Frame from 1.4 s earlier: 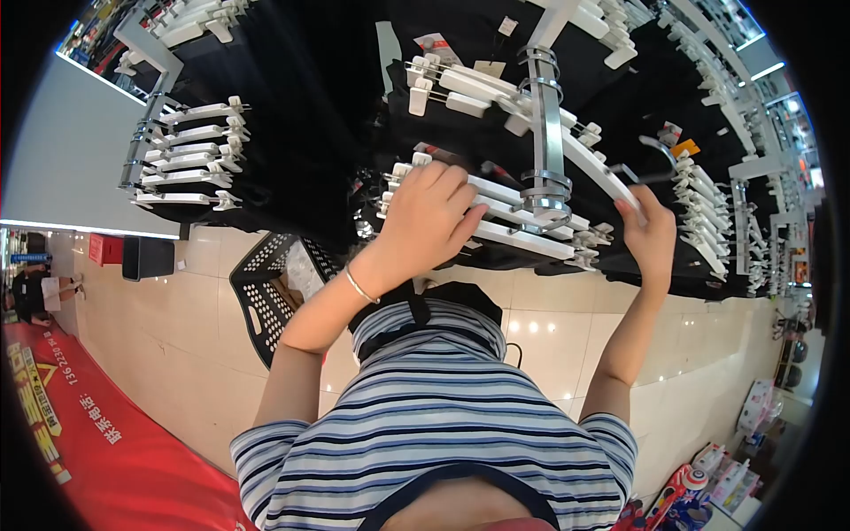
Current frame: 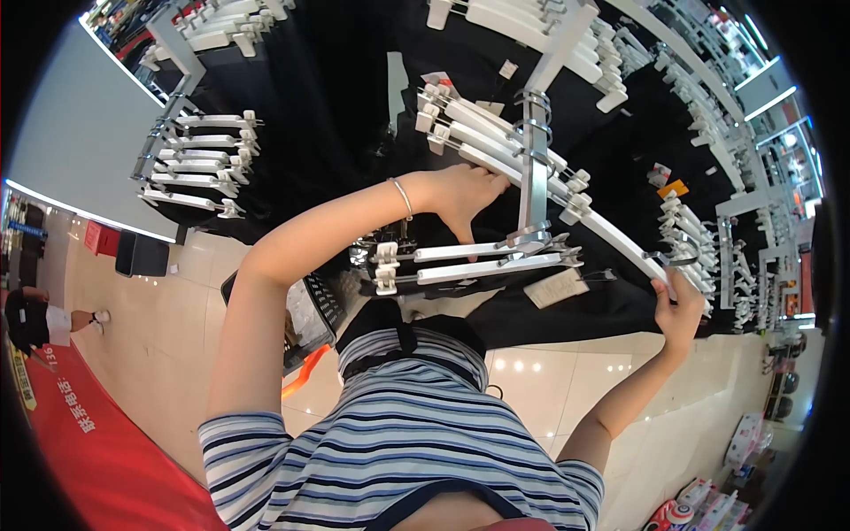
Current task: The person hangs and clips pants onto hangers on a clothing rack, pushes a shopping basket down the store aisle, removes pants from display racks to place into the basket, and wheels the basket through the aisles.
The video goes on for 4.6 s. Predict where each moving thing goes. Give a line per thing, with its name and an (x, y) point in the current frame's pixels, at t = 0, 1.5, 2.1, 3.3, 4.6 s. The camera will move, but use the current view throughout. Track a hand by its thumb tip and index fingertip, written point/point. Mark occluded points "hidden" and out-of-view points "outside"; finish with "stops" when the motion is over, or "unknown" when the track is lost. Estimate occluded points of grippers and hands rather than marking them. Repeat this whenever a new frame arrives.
black pants on white clip hanger: (498, 166) (492, 209) stops
black pants on white clip hanger: (627, 248) (494, 200) (499, 202) (477, 235) (479, 241)
left hand: (470, 251)/(506, 180) (406, 227)/(434, 254) (472, 268)/(476, 255) (402, 259)/(418, 249) (376, 233)/(392, 231)
right hand: (659, 280)/(668, 275) (546, 215)/(547, 203) (551, 211)/(549, 197) (547, 249)/(537, 246) (539, 251)/(535, 218)

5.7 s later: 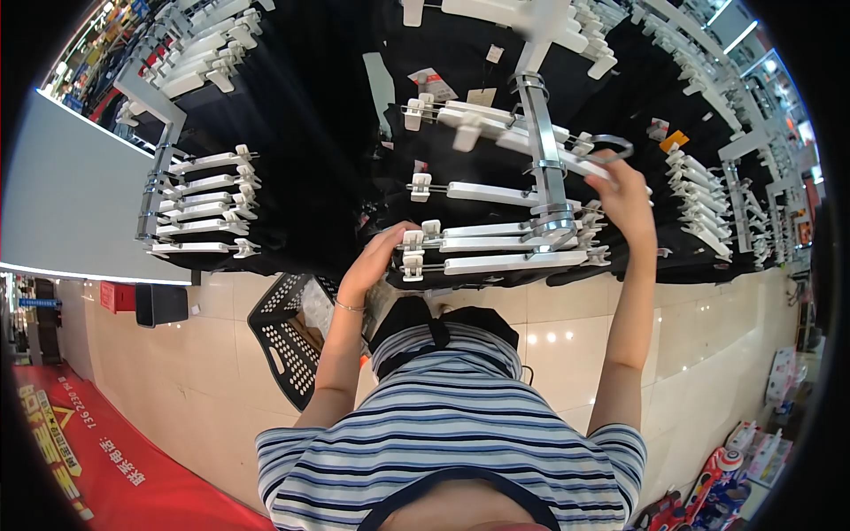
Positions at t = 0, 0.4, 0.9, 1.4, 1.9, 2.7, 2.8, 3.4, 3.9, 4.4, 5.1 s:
black pants on white clip hanger: (502, 243) (502, 243) (507, 245) (524, 218) (524, 193) (509, 192) (508, 189) (518, 199) (527, 246) (513, 237) (513, 237)
black pants on white clip hanger: (502, 195) (502, 195) (502, 195) (502, 195) (515, 163) (505, 162) stops
black pants on white clip hanger: (499, 231) (499, 231) (505, 228) (522, 204) (521, 179) (512, 181) stops
black pants on white clip hanger: (558, 155) (647, 238) (668, 309) (672, 311) (670, 300) (655, 305) (655, 306) (654, 301) (660, 303) (658, 290) (654, 289)
left hand: (403, 228)/(423, 237) (409, 224)/(425, 218) (472, 240)/(477, 226) (483, 216)/(491, 193) (473, 179)/(488, 164) (491, 226)/(487, 212) (485, 220)/(483, 208) (487, 204)/(495, 183) (486, 218)/(487, 217) (484, 233)/(497, 187) (483, 214)/(507, 188)
right hand: (589, 177)/(594, 158) (660, 274)/(668, 266) (685, 344)/(691, 343) (683, 347)/(691, 347) (679, 336)/(688, 332) (669, 337)/(677, 335) (667, 338)/(675, 336) (667, 333)/(675, 331) (673, 334)/(681, 332) (675, 324)/(683, 321) (670, 324)/(678, 316)

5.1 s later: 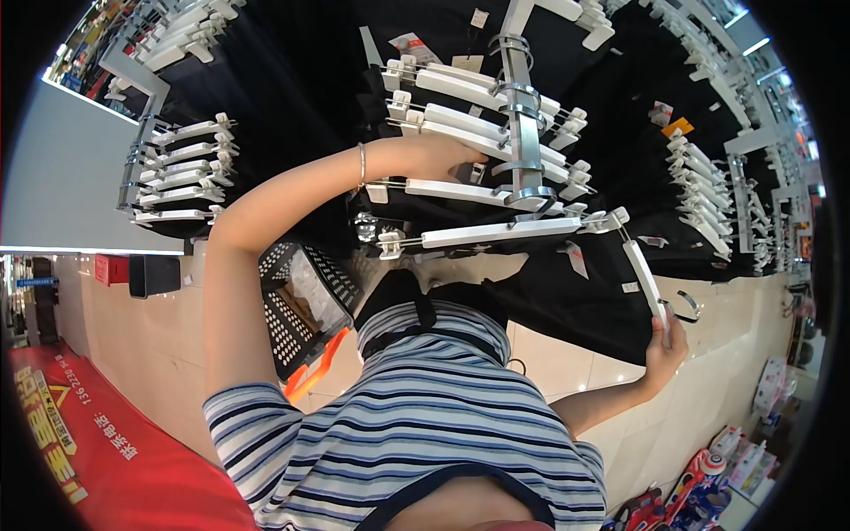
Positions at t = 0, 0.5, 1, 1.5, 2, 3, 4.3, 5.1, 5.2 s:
black pants on white clip hanger: (483, 127) (492, 133) (486, 109) (486, 108) (490, 108) (476, 103) stops
black pants on white clip hanger: (483, 145) (493, 153) (489, 176) (479, 193) (485, 194) (453, 166) stops
black pants on white clip hanger: (644, 279) (640, 274) (665, 260) (720, 235) (594, 196) (480, 161) (469, 151) stops
black pants on white clip hanger: (473, 93) (473, 93) (473, 93) (473, 93) (473, 93) (473, 93) (469, 78) (475, 86) (488, 78)
left hand: (459, 183)/(487, 158) (479, 156)/(483, 146) (479, 189)/(473, 172) (469, 199)/(473, 186) (469, 202)/(471, 188) (395, 142)/(400, 137) (373, 173)/(395, 161) (374, 171)/(395, 163) (375, 163)/(394, 152)
right hand: (660, 318)/(669, 311) (655, 312)/(664, 307) (679, 302)/(690, 297) (740, 295)/(749, 286) (628, 221)/(637, 213) (543, 162)/(535, 151) (516, 102)/(514, 91) (512, 114)/(523, 106) (527, 103)/(540, 100)

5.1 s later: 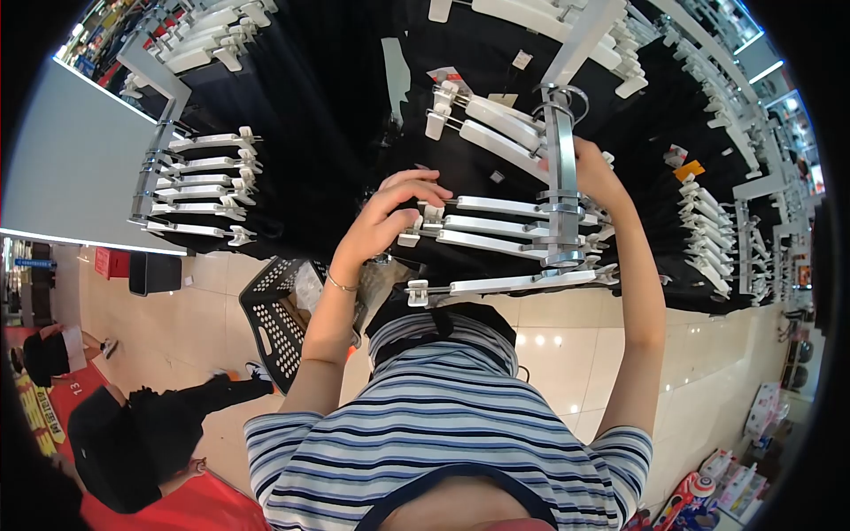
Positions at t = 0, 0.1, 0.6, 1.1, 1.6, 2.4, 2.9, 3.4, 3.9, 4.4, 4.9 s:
black pants on white clip hanger: (511, 151) (511, 151) (511, 151) (511, 151) (511, 151) (511, 151) (511, 151) (511, 151) (511, 151) (516, 162) (516, 185)
black pants on white clip hanger: (511, 208) (512, 207) (524, 205) (548, 182) (547, 186) (541, 229) (521, 214) (506, 224) stops
black pants on white clip hanger: (513, 130) (527, 124) (622, 204) (671, 307) (670, 309) (627, 249) (515, 180) (504, 195) (507, 207) (510, 206) (507, 216)
left hand: (415, 215)/(437, 208) (416, 207)/(437, 198) (501, 215)/(497, 200) (510, 189)/(529, 175) (511, 189)/(525, 179) (515, 235)/(510, 223) (503, 243)/(505, 203) (429, 147)/(437, 152) (478, 174)/(491, 156) (483, 192)/(486, 191) (477, 216)/(491, 208)
right hand: (545, 162)/(555, 152) (561, 152)/(573, 149) (637, 233)/(647, 235) (673, 334)/(674, 345) (676, 338)/(680, 343) (646, 277)/(658, 262) (575, 191)/(564, 176) (551, 224)/(543, 205) (558, 264)/(551, 234) (576, 200)/(568, 176) (574, 203)/(561, 188)

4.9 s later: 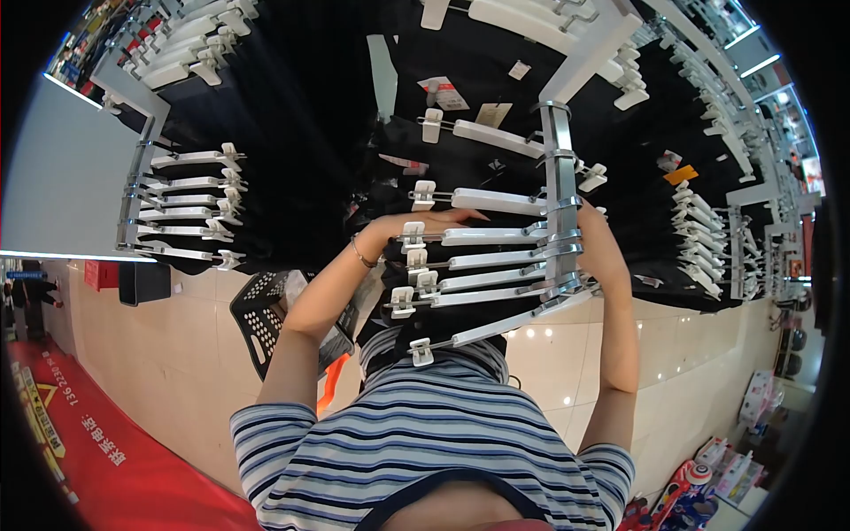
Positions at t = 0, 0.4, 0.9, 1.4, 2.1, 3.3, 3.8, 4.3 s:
black pants on white clip hanger: (511, 204) (509, 192) (509, 192) (509, 192) (509, 192) (509, 192) (510, 164) (516, 131)
black pants on white clip hanger: (502, 236) (501, 230) (499, 230) (499, 231) (501, 230) (494, 203) (502, 181) (509, 142)
black pants on white clip hanger: (509, 141) (509, 141) (508, 135) (508, 141) (517, 146) (526, 134) (666, 222) (689, 304)
left hand: (472, 236)/(485, 225) (475, 240)/(490, 222) (474, 237)/(488, 224) (471, 236)/(487, 224) (472, 236)/(487, 222) (446, 208)/(443, 197) (449, 171)/(436, 166) (448, 121)/(428, 100)
right hand: (570, 221)/(557, 206) (535, 205)/(534, 166) (524, 178)/(507, 158) (527, 184)/(506, 154) (523, 169)/(529, 160) (569, 160)/(573, 153) (686, 263)/(686, 264) (696, 339)/(698, 346)

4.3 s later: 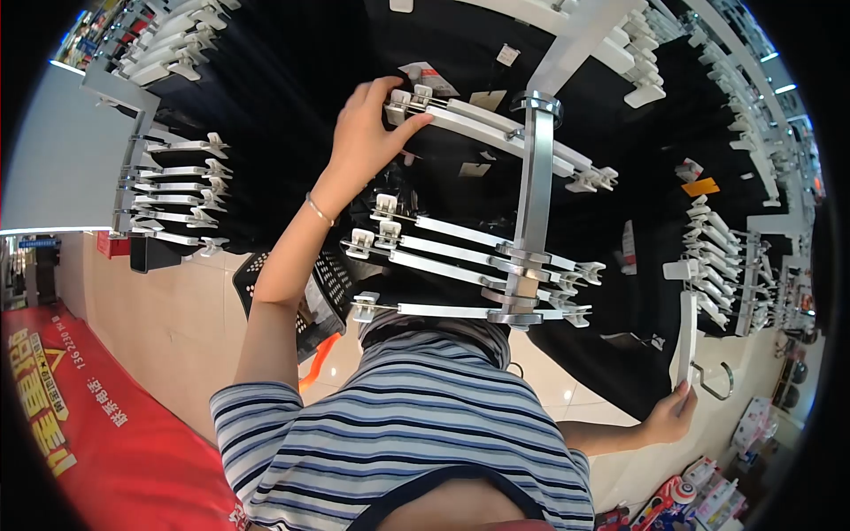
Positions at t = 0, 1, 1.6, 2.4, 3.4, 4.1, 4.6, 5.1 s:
black pants on white clip hanger: (502, 125) (495, 134) (500, 144) (500, 144) (500, 144) (500, 144) (500, 144) (495, 174)
black pants on white clip hanger: (491, 137) (488, 152) (495, 193) (479, 228) (471, 221) stops
black pants on white clip hanger: (685, 339) (668, 310) (719, 319) (693, 317) (492, 196) (485, 189) (488, 188) (484, 198)
left hand: (422, 112)/(400, 90) (451, 169)/(459, 135) (453, 194)/(449, 179) (441, 221)/(441, 211) (378, 170)/(388, 166) (369, 162)/(385, 163) (340, 169)/(351, 169) (351, 185)/(364, 177)
right hand: (686, 379)/(687, 386) (682, 347)/(686, 344) (718, 375)/(717, 378) (708, 356)/(712, 350) (548, 218)/(556, 206) (542, 205)/(545, 196) (592, 248)/(600, 212) (609, 228)/(599, 213)

